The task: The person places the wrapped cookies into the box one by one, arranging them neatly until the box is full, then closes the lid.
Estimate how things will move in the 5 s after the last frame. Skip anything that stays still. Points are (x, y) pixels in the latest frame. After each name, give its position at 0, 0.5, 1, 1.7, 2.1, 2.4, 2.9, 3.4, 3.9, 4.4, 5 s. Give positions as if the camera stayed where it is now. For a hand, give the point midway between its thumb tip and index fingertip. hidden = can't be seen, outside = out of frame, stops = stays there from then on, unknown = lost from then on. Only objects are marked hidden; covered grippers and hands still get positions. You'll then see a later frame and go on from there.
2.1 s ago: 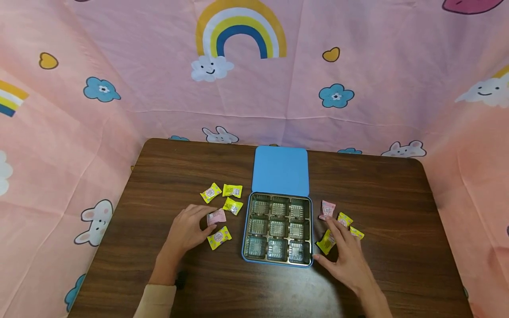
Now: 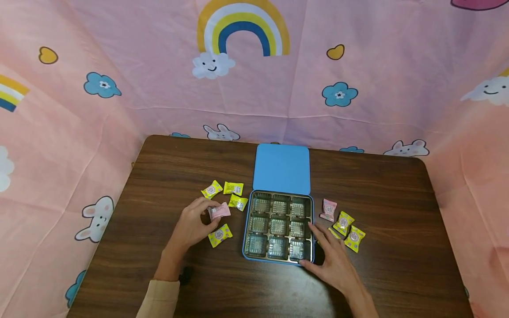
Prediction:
pink wrapped cookie: (220, 211) (228, 208) (233, 205) (241, 202) (247, 200) (249, 201) (256, 201) (257, 202) (262, 205) stops
left hand: (213, 212) (221, 209) (227, 205) (234, 202) (242, 201) (244, 201) (250, 200) (252, 201) (252, 201) (251, 202) (254, 208)
right hand: (296, 241) (297, 241) (297, 241) (297, 242) (297, 242) (297, 242) (297, 242) (297, 242) (297, 243) (307, 237) (313, 231)

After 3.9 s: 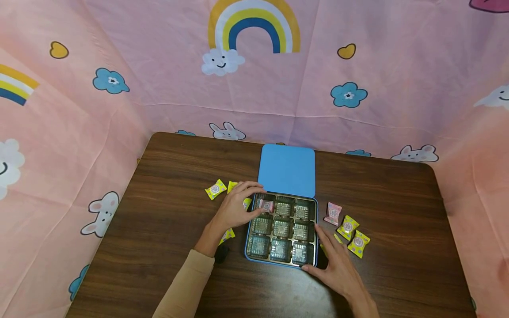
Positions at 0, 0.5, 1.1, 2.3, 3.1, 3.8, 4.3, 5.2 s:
pink wrapped cookie: (333, 213) (333, 213) (333, 213) (333, 213) (331, 213) (333, 217) (334, 223) (325, 245)
left hand: (257, 201) (256, 202) (258, 209) (259, 216) (259, 217) (259, 218) (259, 217) (257, 212)
right hand: (300, 245) (311, 240) (317, 234) (326, 219) (324, 214) (326, 219) (327, 226) (318, 246)

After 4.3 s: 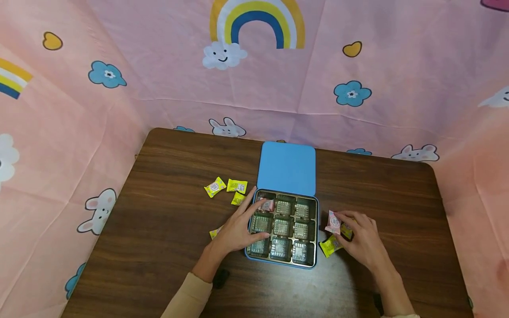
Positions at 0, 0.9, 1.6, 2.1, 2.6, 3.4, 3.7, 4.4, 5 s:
pink wrapped cookie: (334, 223) (325, 245) (310, 255) (310, 255) (306, 255) (302, 250) stops
right hand: (327, 225) (318, 245) (301, 256) (301, 257) (298, 257) (300, 253) (309, 249) (322, 245) (324, 245)

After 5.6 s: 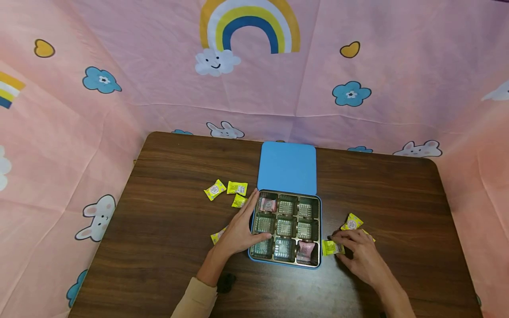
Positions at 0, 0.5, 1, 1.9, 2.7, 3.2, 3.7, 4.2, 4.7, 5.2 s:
yellow wrapped cookie: (332, 247) (333, 248) (334, 247) (335, 237) (328, 226) (325, 222) (322, 213) (316, 208) (315, 209) (308, 208)
right hand: (326, 247) (324, 247) (326, 246) (328, 238) (322, 228) (319, 225) (314, 216) (309, 211) stops

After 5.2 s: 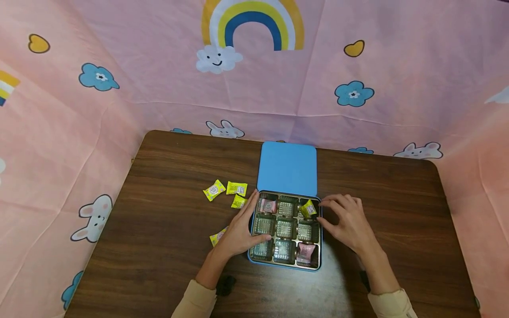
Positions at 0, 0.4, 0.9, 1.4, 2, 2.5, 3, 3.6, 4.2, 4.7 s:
yellow wrapped cookie: (352, 228) (352, 228) (352, 228) (352, 228) (351, 227) (350, 229) (350, 228) (349, 227) (340, 226) (329, 227)
right hand: (311, 213) (321, 214) (330, 217) (337, 220) (338, 225) (337, 228) (336, 228) (336, 227) (328, 227) (316, 225)

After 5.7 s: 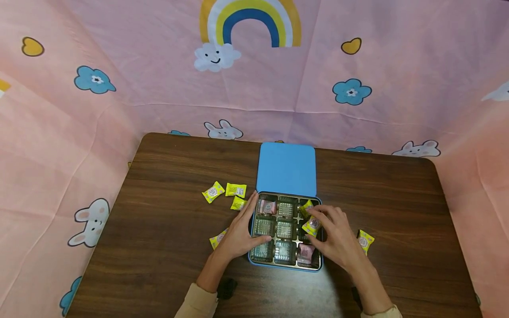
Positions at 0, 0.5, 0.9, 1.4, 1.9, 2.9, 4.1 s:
right hand: (299, 224) (297, 227) (303, 225) (311, 225) (319, 225) (335, 232) (347, 243)

